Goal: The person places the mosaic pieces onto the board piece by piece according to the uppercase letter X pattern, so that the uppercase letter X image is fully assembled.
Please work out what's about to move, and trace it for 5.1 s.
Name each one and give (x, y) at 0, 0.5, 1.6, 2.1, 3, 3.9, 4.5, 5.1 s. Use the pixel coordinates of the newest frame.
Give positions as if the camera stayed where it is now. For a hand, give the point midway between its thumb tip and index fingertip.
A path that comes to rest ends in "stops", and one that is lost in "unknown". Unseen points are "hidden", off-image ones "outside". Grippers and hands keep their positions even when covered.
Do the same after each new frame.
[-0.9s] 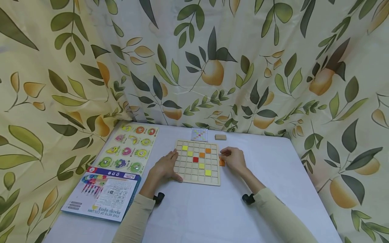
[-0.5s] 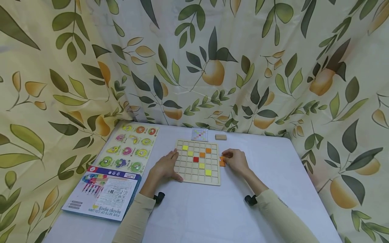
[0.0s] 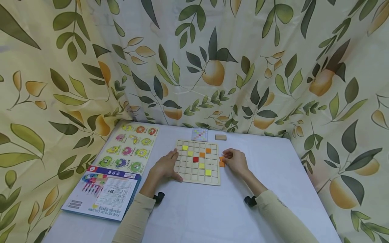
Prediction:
orange square mosaic tile: (222, 159) (222, 157) (196, 160) (191, 162) (189, 164) stops
orange square mosaic tile: (222, 164) (222, 164) (222, 164) (222, 164) (222, 164) (222, 164) (222, 165) (214, 162)
right hand: (230, 156) (230, 154) (204, 156) (199, 159) (200, 160) (226, 160) (229, 162) (222, 158)

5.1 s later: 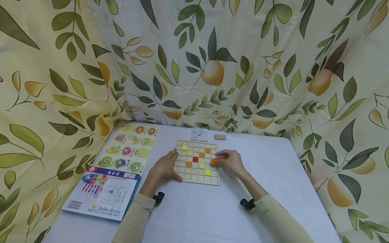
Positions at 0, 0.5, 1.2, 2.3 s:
orange square mosaic tile: (213, 161) (200, 162) (186, 167) (182, 169)
right hand: (222, 158) (208, 158) (194, 162) (191, 164)

